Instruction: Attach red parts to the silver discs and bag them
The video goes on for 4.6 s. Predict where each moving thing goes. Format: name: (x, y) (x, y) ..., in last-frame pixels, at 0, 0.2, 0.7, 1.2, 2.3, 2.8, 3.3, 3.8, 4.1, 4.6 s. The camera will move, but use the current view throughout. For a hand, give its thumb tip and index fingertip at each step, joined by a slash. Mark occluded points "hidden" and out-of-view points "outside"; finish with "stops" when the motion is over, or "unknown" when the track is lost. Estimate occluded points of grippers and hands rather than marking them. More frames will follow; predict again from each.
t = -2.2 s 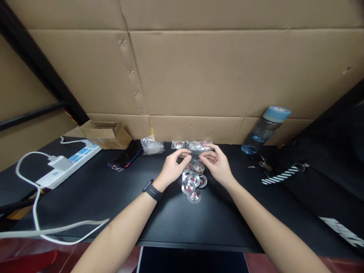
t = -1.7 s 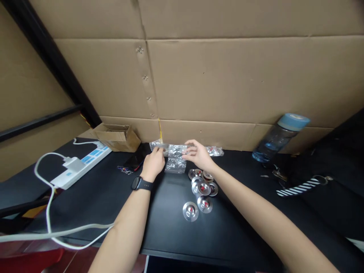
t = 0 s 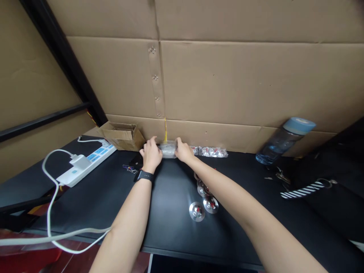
small clear plastic bag: (168, 150) (167, 150) (171, 147) (175, 148) (175, 148) (175, 148) hidden hidden hidden hidden
small clear plastic bag: (194, 150) (194, 150) (190, 150) (193, 154) (216, 166) (214, 169) (171, 155) (174, 148) stops
left hand: (158, 150)/(157, 139) (158, 149)/(160, 146) (171, 151)/(167, 141) (181, 151)/(181, 147) (208, 168)/(200, 160) (209, 172)/(209, 154) (167, 154)/(169, 153) (169, 151)/(167, 137) (172, 154)/(170, 138) (195, 157)/(193, 150)
right hand: (176, 151)/(176, 142) (174, 152)/(176, 142) (192, 156)/(189, 148) (198, 153)/(194, 147) (223, 169)/(223, 158) (219, 173)/(220, 159) (222, 169)/(223, 157) (222, 166)/(220, 158) (210, 159)/(205, 152) (206, 155)/(200, 153)

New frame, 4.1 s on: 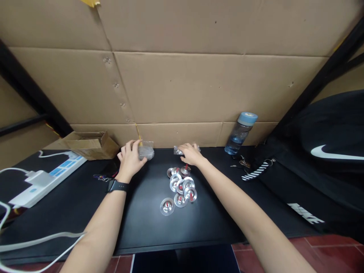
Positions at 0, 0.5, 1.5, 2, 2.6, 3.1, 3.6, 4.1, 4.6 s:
small clear plastic bag: (179, 151) (173, 157) (183, 160) (182, 157) (149, 149) (145, 152) stops
small clear plastic bag: (187, 150) (187, 150) (187, 150) (187, 150) (187, 150) (183, 151) (181, 162) (183, 171) (185, 163)
left hand: (145, 156)/(142, 141) (165, 156)/(164, 150) (177, 166)/(179, 167) (183, 180)/(186, 169) (154, 157)/(156, 159) (143, 162)/(147, 158) (177, 165)/(176, 154) (184, 171)/(186, 167) (179, 163)/(179, 157)
right hand: (184, 157)/(179, 150) (176, 152)/(171, 152) (188, 164)/(191, 151) (187, 163)/(190, 152) (191, 161)/(187, 156) (189, 153)/(183, 152) (186, 158)/(182, 156) (186, 165)/(186, 160) (188, 163)/(188, 158)

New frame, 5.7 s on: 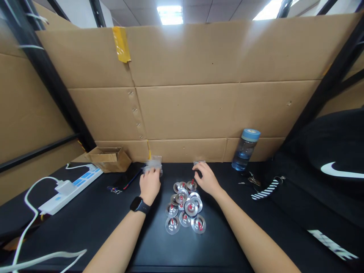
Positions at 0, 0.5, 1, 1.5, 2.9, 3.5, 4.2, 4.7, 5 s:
small clear plastic bag: (198, 163) (201, 170) (200, 173) (188, 183) (189, 174) (149, 173) (156, 177) stops
silver disc: hidden hidden hidden hidden hidden (192, 186) (200, 185) (203, 185) (195, 179)
left hand: (156, 179)/(160, 174) (164, 177)/(163, 172) (174, 177)/(175, 173) (186, 192)/(187, 182) (185, 186)/(190, 183) (156, 178)/(157, 174) (184, 190)/(189, 188) (183, 185)/(187, 187) (184, 185)/(188, 184)
right hand: (197, 175)/(192, 171) (205, 174)/(199, 166) (203, 174)/(201, 170) (189, 180)/(191, 178) (194, 173)/(199, 167) (198, 180)/(197, 172) (203, 188)/(197, 186) (209, 183)/(203, 182) (197, 178)/(195, 180)

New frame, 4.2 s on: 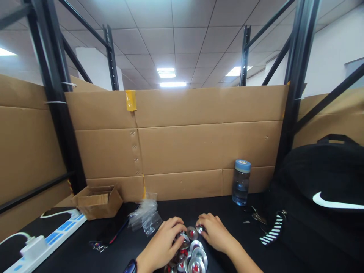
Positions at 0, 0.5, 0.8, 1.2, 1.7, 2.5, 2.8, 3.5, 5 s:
silver disc: (200, 227) (204, 227) (194, 220) (187, 225) (196, 217) (206, 218) (209, 218) (209, 218) hidden
silver disc: (192, 234) (192, 234) (192, 234) (192, 234) (192, 234) (192, 234) (192, 228) (191, 223) (206, 220)
small red part: hidden hidden hidden (184, 225) (176, 219) hidden hidden hidden hidden
left hand: (183, 237)/(188, 233) (182, 230)/(186, 233) (183, 229)/(188, 228) (181, 225)/(183, 229) (171, 223)/(173, 226) (180, 227)/(184, 227) (183, 225)/(185, 223) (182, 228)/(184, 228) (181, 232)/(183, 235)
right hand: (205, 232)/(197, 229) (211, 224)/(204, 223) (196, 219)/(194, 221) (185, 224)/(187, 217) (192, 226)/(192, 213) (195, 226)/(190, 216) (187, 238)/(184, 223) (186, 234)/(186, 213) (202, 225)/(196, 218)

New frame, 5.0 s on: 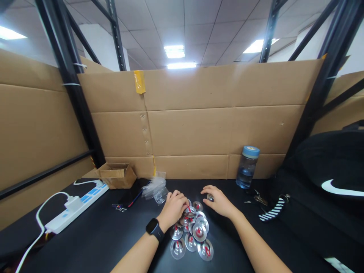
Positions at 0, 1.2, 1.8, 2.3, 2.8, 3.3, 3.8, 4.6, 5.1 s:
silver disc: (197, 206) (197, 206) (198, 207) (194, 198) (190, 201) (207, 189) (212, 197) stops
silver disc: hidden hidden hidden hidden hidden (190, 210) (190, 210) (189, 211) (190, 201)
left hand: (187, 204)/(188, 207) (177, 198)/(179, 201) (177, 199)/(184, 201) (190, 198)/(194, 200) (186, 202)/(189, 202) (176, 194)/(178, 196) (177, 196)/(179, 199) (180, 197)/(182, 200) (186, 195)/(187, 199)
right hand: (205, 201)/(201, 195) (212, 198)/(208, 195) (201, 212)/(192, 208) (196, 197)/(194, 192) (189, 205)/(185, 193) (204, 196)/(203, 186) (210, 202)/(205, 194) (192, 217)/(186, 210) (193, 201)/(191, 203)

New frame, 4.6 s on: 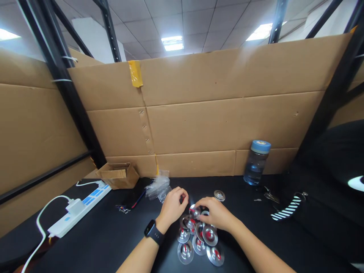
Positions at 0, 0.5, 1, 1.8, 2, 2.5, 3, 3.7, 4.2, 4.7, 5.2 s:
silver disc: (196, 211) (196, 201) (199, 197) (199, 202) (199, 202) (199, 203) (220, 194) (222, 196) (222, 196) hidden hidden
silver disc: hidden hidden hidden hidden hidden hidden (187, 203) (196, 201) (199, 199) (217, 195) (217, 196)
left hand: (185, 196)/(188, 200) (191, 195)/(193, 199) (198, 201)/(197, 200) (194, 201)/(194, 204) (193, 202)/(194, 204) (192, 202)/(193, 205) (189, 205)/(191, 203) (196, 201)/(195, 198) (195, 200)/(190, 194) (195, 212)/(201, 209) (194, 209)/(199, 211)
right hand: (199, 218)/(192, 210) (199, 201)/(197, 203) (199, 199)/(196, 190) (195, 213)/(193, 200) (197, 209)/(192, 204) (200, 208)/(196, 197) (220, 199)/(216, 193) (201, 208)/(197, 192) (199, 205)/(197, 192) (218, 199)/(213, 193) (215, 199)/(209, 192)

